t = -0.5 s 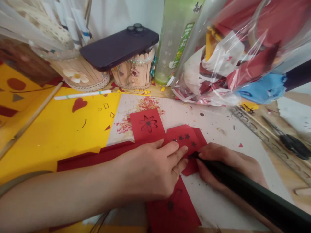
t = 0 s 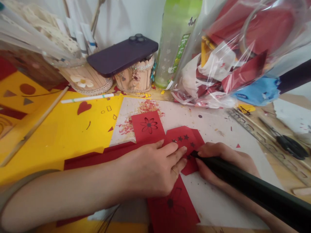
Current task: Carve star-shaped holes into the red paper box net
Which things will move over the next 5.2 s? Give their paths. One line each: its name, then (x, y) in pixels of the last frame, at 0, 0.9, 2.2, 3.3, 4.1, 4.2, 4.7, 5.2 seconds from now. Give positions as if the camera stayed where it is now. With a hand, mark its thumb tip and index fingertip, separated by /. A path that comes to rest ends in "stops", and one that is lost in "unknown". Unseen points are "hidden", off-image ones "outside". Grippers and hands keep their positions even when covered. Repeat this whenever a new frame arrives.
red paper box net: (156, 168) (157, 168) (157, 165) (157, 156) (157, 156) (157, 156) (157, 156) (162, 166)
black pen-shaped carving tool: (247, 184) (247, 181) (252, 167) (241, 172) (239, 171) (238, 171) (259, 163) (276, 143)
left hand: (178, 170)/(186, 159) (178, 170)/(186, 158) (177, 171)/(188, 164) (176, 165)/(186, 165) (173, 166)/(185, 166) (173, 166)/(186, 166) (169, 165)/(187, 161) (176, 152)/(187, 149)
right hand: (197, 160)/(200, 159) (199, 158)/(202, 160) (206, 155)/(209, 154) (201, 160)/(203, 162) (205, 162)/(207, 167) (204, 162)/(207, 166) (212, 157)/(215, 154) (203, 137)/(205, 137)

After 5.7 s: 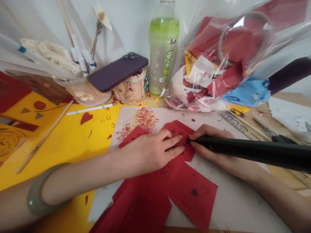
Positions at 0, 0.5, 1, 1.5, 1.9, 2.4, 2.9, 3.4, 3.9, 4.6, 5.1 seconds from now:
red paper box net: (160, 168) (160, 169) (160, 168) (161, 169) (178, 175) (189, 180) (193, 179) stops
black pen-shaped carving tool: (249, 150) (245, 148) (246, 148) (242, 152) (255, 145) (253, 150) (242, 159) (238, 161) (240, 152) (236, 161) (235, 154)
left hand: (171, 152)/(182, 147) (170, 152)/(181, 147) (167, 152)/(182, 147) (169, 153)/(182, 148) (170, 157)/(178, 148) (176, 149)/(178, 146) (182, 147)/(176, 144) (182, 148)/(177, 145) (178, 144)/(176, 142) (178, 144)/(177, 139) (179, 145)/(174, 142)

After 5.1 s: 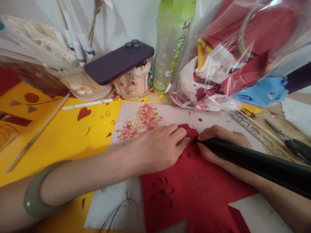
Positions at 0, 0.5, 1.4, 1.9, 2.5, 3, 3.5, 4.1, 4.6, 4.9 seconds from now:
red paper box net: (198, 186) (198, 186) (197, 186) (197, 186) (197, 184) (177, 176) (177, 172) stops
black pen-shaped carving tool: (252, 162) (248, 159) (245, 162) (245, 160) (299, 158) (302, 151) (258, 142) (248, 144) (246, 146) (246, 147)
left hand: (185, 147)/(179, 143) (185, 146)/(180, 143) (185, 145)/(179, 142) (184, 147)/(179, 142) (184, 173)/(181, 145) (176, 150)/(180, 147) (184, 145)/(183, 144) stops
right hand: (199, 144)/(201, 144) (198, 143)/(200, 144) (197, 146)/(200, 146) (198, 145)/(201, 146) (209, 137)/(211, 138) (207, 142)/(209, 141) (200, 137)/(201, 137) (199, 138)/(200, 139) (201, 138)/(202, 140) (202, 139)/(204, 141)

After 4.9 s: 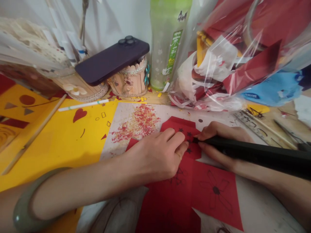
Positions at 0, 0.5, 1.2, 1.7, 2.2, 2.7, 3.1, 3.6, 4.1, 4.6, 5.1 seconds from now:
red paper box net: (173, 177) (173, 178) (184, 176) (221, 182) (222, 176) (222, 176) (240, 169) (220, 164) (208, 169) (206, 168) (204, 166)
black pen-shaped carving tool: (251, 153) (252, 158) outside outside (284, 157) (278, 160) (299, 136) outside (249, 170) (234, 175) (229, 173)
left hand: (182, 149)/(181, 145) (181, 150)/(180, 147) (180, 130)/(187, 126) (167, 144)/(179, 143) (166, 150)/(181, 145) (167, 150)/(179, 146) (174, 161)/(184, 157) (160, 161)/(171, 156) (154, 164)/(156, 161) (155, 162)/(160, 155) (156, 163)/(161, 156)
right hand: (201, 142)/(203, 144) (199, 144)/(206, 146) (199, 148)/(203, 146) (192, 151)/(194, 149) (195, 144)/(196, 146) (194, 146)/(198, 145) (190, 144)/(194, 146) (206, 135)/(209, 135) (169, 157)/(170, 154) (173, 154)/(173, 154) (173, 154)/(173, 155)

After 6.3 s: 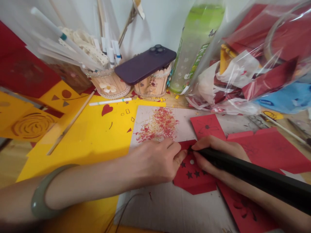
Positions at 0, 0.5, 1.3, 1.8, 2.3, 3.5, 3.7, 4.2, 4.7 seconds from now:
red paper box net: (225, 163) (226, 162) (231, 163) (224, 195) (220, 189) (219, 188) (219, 188) (222, 187) (221, 195)
black pen-shaped carving tool: (248, 173) (248, 171) (282, 157) (298, 159) (259, 163) (251, 169) (252, 170) (267, 156) outside
left hand: (179, 157)/(179, 153) (179, 157)/(180, 153) (192, 185)/(190, 168) (185, 186)/(186, 174) (182, 173)/(186, 164) (179, 172)/(188, 160) (180, 172)/(186, 161) (180, 153)/(186, 148) (183, 156)/(186, 147)
right hand: (195, 152)/(195, 154) (195, 151)/(194, 154) (201, 144)/(202, 143) (207, 148)/(209, 150) (199, 151)/(199, 152) (201, 154)/(200, 159) (202, 155)/(201, 159) (206, 148)/(209, 151) (223, 146)/(228, 150)

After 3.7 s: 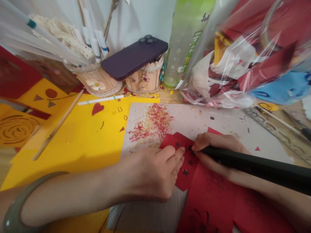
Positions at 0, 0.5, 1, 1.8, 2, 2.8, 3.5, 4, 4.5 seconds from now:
red paper box net: (215, 184) (217, 183) (218, 191) (209, 165) (206, 160) (201, 157) (200, 154) (202, 154) (202, 158)
black pen-shaped carving tool: (248, 164) (264, 149) outside (256, 182) (244, 184) (238, 174) (228, 170) (230, 167) (232, 182)
left hand: (175, 170)/(182, 158) (174, 151)/(181, 145) (179, 153)/(181, 143) (161, 161)/(155, 167) (163, 161)/(162, 156) (163, 167)/(167, 163) (159, 167)/(169, 164) (158, 167)/(169, 163) (156, 182)/(170, 169)
right hand: (197, 151)/(197, 156) (201, 144)/(204, 147) (218, 141)/(223, 145) (181, 158)/(180, 160) (179, 163)/(179, 163) (182, 159)/(182, 161) (179, 162)/(178, 165) (182, 163)/(180, 165) (178, 162)/(178, 165)

